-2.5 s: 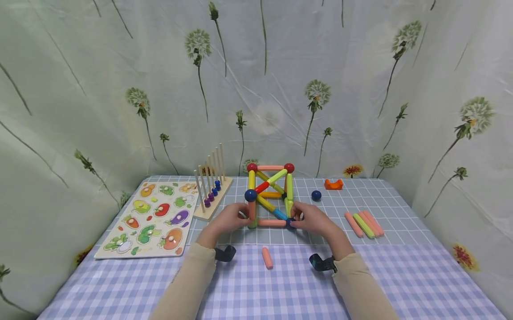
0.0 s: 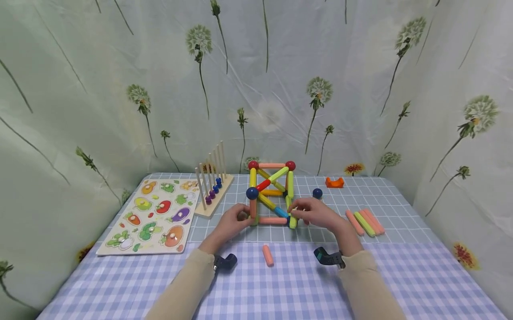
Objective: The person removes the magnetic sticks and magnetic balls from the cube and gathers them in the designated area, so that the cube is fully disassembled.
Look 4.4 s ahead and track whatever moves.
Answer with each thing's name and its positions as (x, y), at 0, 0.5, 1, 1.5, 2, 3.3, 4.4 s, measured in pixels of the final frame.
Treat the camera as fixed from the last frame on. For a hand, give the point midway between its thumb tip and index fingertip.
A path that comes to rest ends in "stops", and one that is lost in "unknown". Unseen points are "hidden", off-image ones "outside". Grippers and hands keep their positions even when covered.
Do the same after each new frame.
short lime-green magnetic stick: (294, 219) (280, 251) (276, 257) (272, 258) stops
right hand: (288, 214) (273, 247) (267, 250) (262, 252) (269, 227) (292, 189) (296, 186)

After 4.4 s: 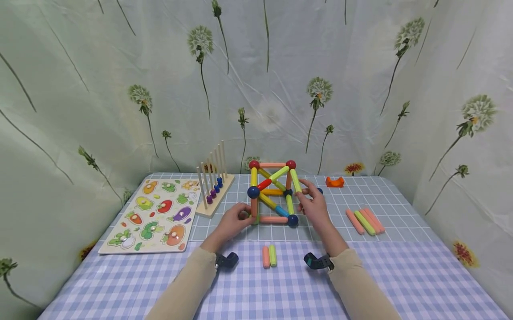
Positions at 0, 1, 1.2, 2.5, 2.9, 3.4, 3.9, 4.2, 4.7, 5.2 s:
long lime-green magnetic stick: (296, 181) (303, 181) (303, 179) (338, 214) (345, 217) (351, 220) stops
right hand: (296, 186) (308, 186) (309, 185) (332, 202) (338, 209) (343, 213) (332, 198) (314, 191) (282, 188) (268, 180)

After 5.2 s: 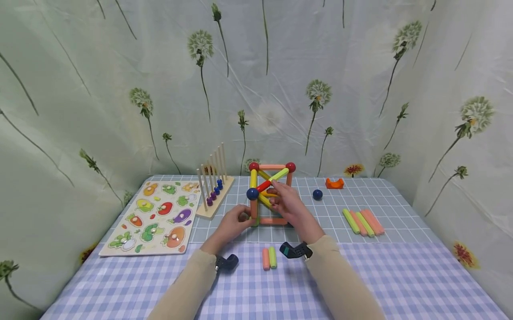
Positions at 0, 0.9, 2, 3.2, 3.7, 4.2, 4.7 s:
long lime-green magnetic stick: (279, 175) (281, 179) (298, 183) (303, 189) (317, 199) (337, 214) (344, 218)
right hand: (268, 182) (269, 187) (296, 183) (304, 188) (317, 193) (333, 203) (338, 211)

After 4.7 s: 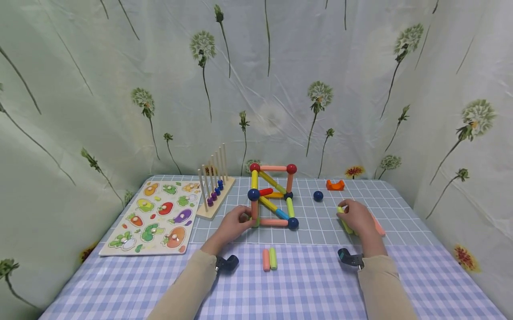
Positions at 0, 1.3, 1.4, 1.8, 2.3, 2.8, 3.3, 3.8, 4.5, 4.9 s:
right hand: (338, 212) (313, 199) (307, 198) (285, 194) (264, 194) (263, 200) stops

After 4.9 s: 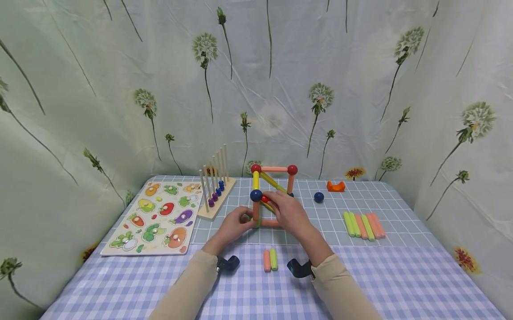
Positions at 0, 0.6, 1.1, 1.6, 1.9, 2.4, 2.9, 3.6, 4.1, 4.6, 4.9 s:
short red magnetic stick: (268, 200) (273, 204) (280, 239) (284, 253) (282, 253) (280, 258) stops
left hand: (254, 221) (253, 220) (254, 220) (253, 220) (254, 220) (254, 220) (253, 220) (254, 221) (262, 226) (255, 217) (246, 203)
right hand: (262, 201) (266, 206) (272, 236) (275, 245) (275, 247) (274, 252) (278, 239) (288, 227) (294, 220) (295, 216) (286, 222)

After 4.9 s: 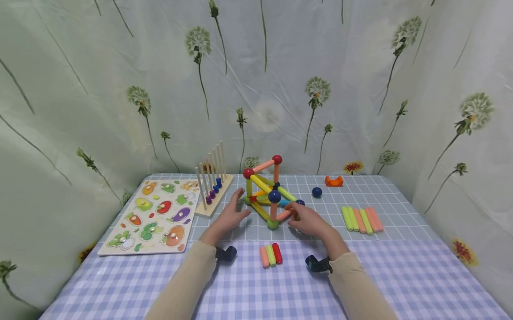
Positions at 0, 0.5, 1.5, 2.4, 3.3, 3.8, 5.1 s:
dark blue magnetic ball: (274, 196) (274, 196) (274, 196) (291, 184) (294, 188) (293, 190) (312, 182)
left hand: (244, 200) (246, 203) (249, 215) (269, 218) (271, 209) (271, 210) (277, 207)
right hand: (284, 218) (279, 221) (288, 216) (289, 193) (287, 197) (287, 196) (309, 184)

